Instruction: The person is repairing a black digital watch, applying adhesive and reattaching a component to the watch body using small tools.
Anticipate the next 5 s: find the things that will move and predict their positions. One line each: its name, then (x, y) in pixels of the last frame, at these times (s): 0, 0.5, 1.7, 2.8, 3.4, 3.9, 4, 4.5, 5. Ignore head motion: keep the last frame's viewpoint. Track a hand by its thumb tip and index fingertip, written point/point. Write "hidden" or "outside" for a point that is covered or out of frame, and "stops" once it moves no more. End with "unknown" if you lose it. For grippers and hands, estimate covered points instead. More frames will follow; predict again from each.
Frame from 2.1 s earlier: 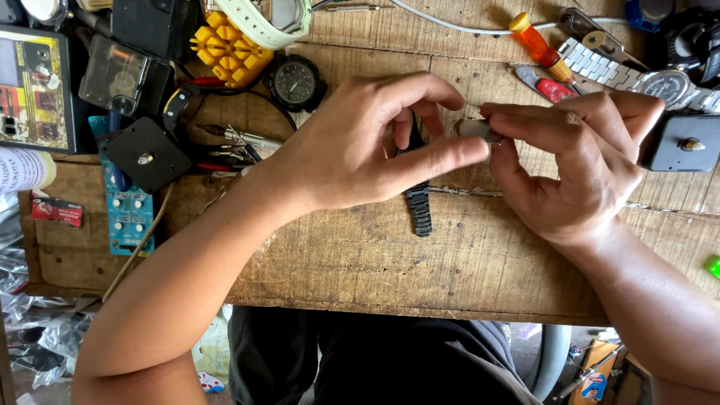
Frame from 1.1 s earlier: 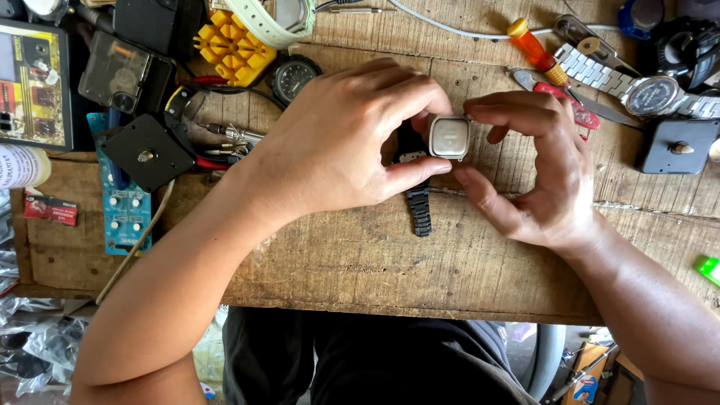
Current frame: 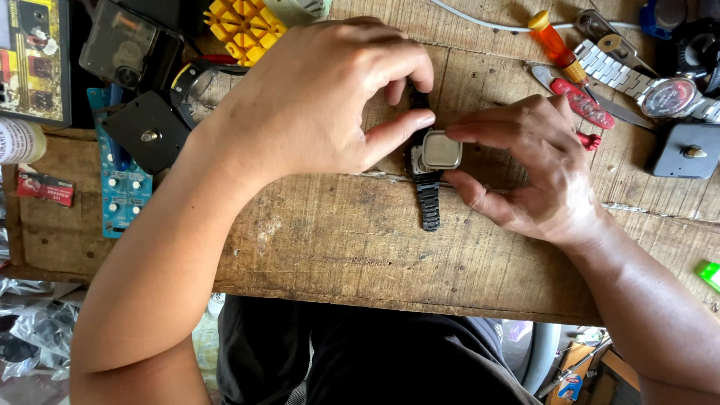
silver square watch case back: (441, 151) (465, 144) (484, 128) (485, 123) (464, 139) (425, 157) stops
left hand: (429, 120)/(417, 104) (450, 129)/(443, 118) (502, 143)/(506, 142) (492, 125)/(502, 113) (466, 90)/(468, 93) (401, 119)/(391, 115) (401, 129)/(385, 123) (409, 150)/(390, 132) (418, 165)/(390, 134)
right hand: (445, 175)/(454, 137) (464, 176)/(487, 130) (502, 126)/(515, 121) (507, 143)/(526, 96) (466, 177)/(491, 123) (436, 180)/(439, 133) (434, 179)/(438, 133) (436, 182)/(441, 133) (433, 166)/(444, 147)

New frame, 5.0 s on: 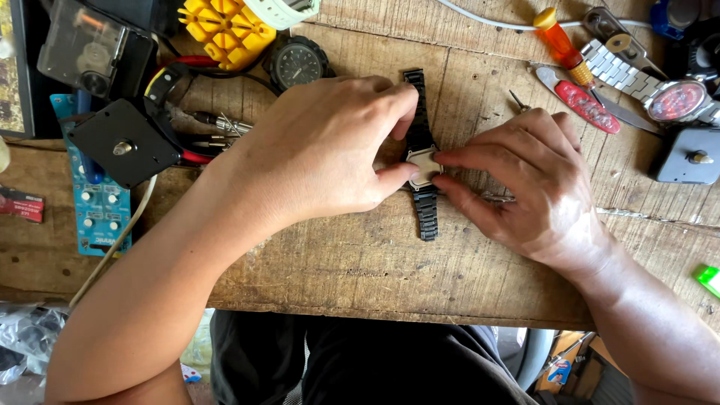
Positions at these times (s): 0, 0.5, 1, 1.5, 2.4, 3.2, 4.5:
red precision screwdriver: (522, 106) (522, 106) (522, 106) (522, 106) (522, 106) (522, 106) (620, 130)
left hand: (416, 176)/(386, 144) (410, 173)/(389, 151) (417, 178)/(392, 147) (416, 175)/(388, 147) (414, 178)/(390, 148) (413, 177)/(390, 149) (436, 170)/(394, 154)
right hand: (432, 177)/(443, 158) (429, 170)/(442, 168) (427, 169)/(444, 170) (428, 169)/(439, 171) (427, 179)/(432, 168) (438, 187)/(432, 171) (584, 150)/(593, 119)

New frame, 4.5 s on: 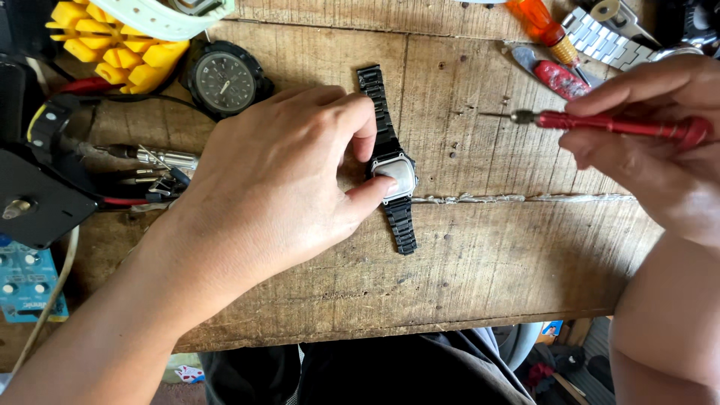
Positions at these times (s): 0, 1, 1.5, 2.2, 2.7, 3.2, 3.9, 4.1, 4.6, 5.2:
red precision screwdriver: (608, 123) (589, 100) (575, 104) (579, 102) (541, 132) (481, 136) (501, 124) (491, 140) (561, 108) (548, 106)
left hand: (401, 181)/(351, 168) (397, 181)/(352, 167) (399, 181)/(351, 167) (399, 180)/(350, 167) (395, 181)/(347, 169) (390, 181)/(346, 172) (376, 176)/(346, 171) (377, 176)/(345, 171) (380, 177)/(347, 169) (374, 176)/(347, 169)
right hand: (566, 139)/(575, 102) (572, 98)/(558, 80) (561, 97)/(548, 83) (567, 95)/(552, 82) (534, 110)/(525, 103) (463, 111)/(470, 113) (478, 103)/(480, 103) (476, 111)/(465, 102) (582, 94)/(540, 84) (556, 88)/(520, 91)

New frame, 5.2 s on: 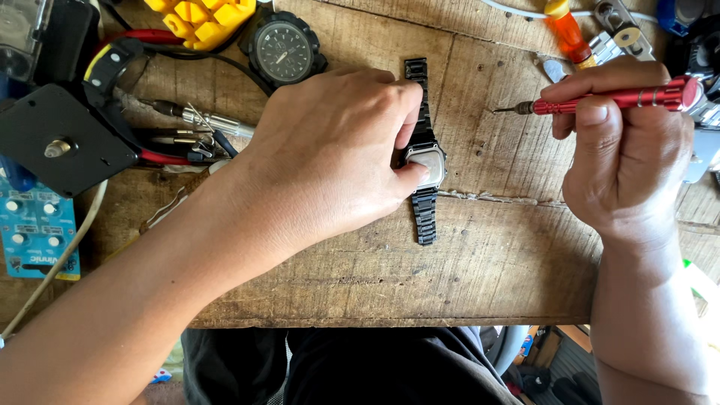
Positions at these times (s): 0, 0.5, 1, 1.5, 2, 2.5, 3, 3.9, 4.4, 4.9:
red precision screwdriver: (605, 102) (614, 102) (599, 104) (613, 105) (588, 117) (550, 120) (544, 123) (541, 124) (547, 124) (547, 122)
right hand: (599, 94)/(556, 98) (608, 94)/(564, 98) (596, 96)/(551, 99) (610, 97)/(564, 100) (601, 108)/(548, 111) (563, 109)/(519, 115) (556, 114)/(508, 117) (549, 115)/(505, 118) (558, 113)/(510, 117) (561, 109)/(513, 116)

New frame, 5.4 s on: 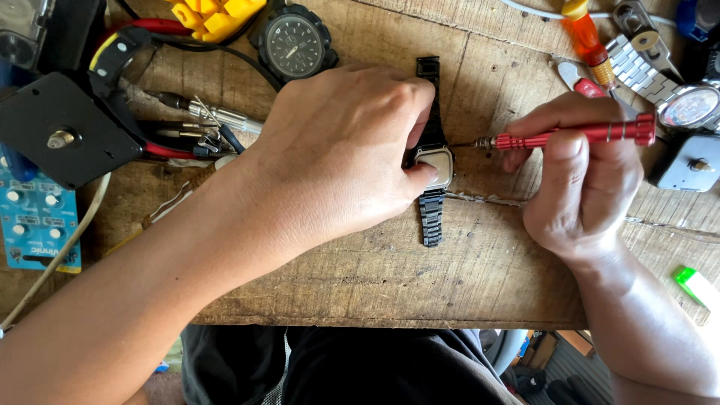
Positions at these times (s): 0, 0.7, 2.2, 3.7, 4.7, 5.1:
red precision screwdriver: (560, 137) (539, 179) (649, 166) (615, 150) (570, 179) (536, 179)
left hand: (418, 167)/(392, 150) (432, 165)/(398, 146) (432, 172)/(402, 149) (434, 170)/(403, 149) (428, 166)/(398, 152) (423, 166)/(398, 146)
right hand: (566, 133)/(526, 128) (483, 168)/(507, 146) (653, 148)/(571, 133) (575, 153)/(571, 134) (548, 187)/(536, 166) (511, 189)/(497, 173)

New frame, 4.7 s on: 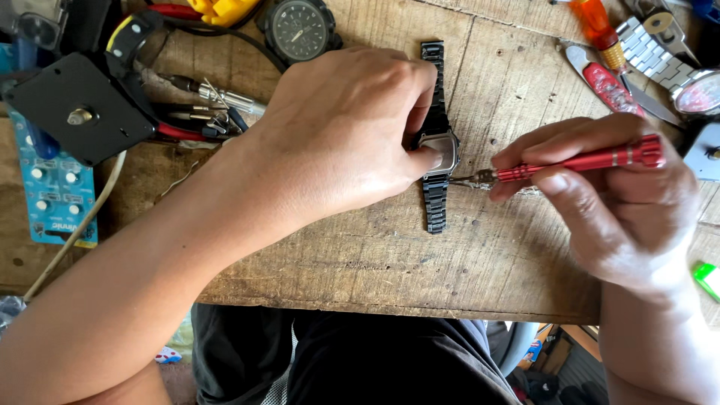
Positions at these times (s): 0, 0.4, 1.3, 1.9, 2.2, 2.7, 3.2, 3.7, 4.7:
red precision screwdriver: (568, 164) (533, 165) (474, 209) (447, 213) (452, 210) (450, 215) (471, 213) (573, 213) (502, 201)
left hand: (428, 154)/(397, 140) (423, 154)/(398, 134) (423, 154)/(402, 128) (412, 153)/(402, 129) (415, 147)/(395, 126) (413, 140)/(410, 112) (415, 144)/(403, 121) (421, 149)/(396, 127) (433, 153)/(396, 125)
right hand: (545, 172)/(534, 152) (508, 175)/(495, 160) (447, 185)/(450, 182) (436, 195)/(430, 170) (428, 198)/(436, 173) (424, 200)/(428, 177) (451, 188)/(443, 176) (571, 221)/(547, 192) (485, 211)/(473, 182)

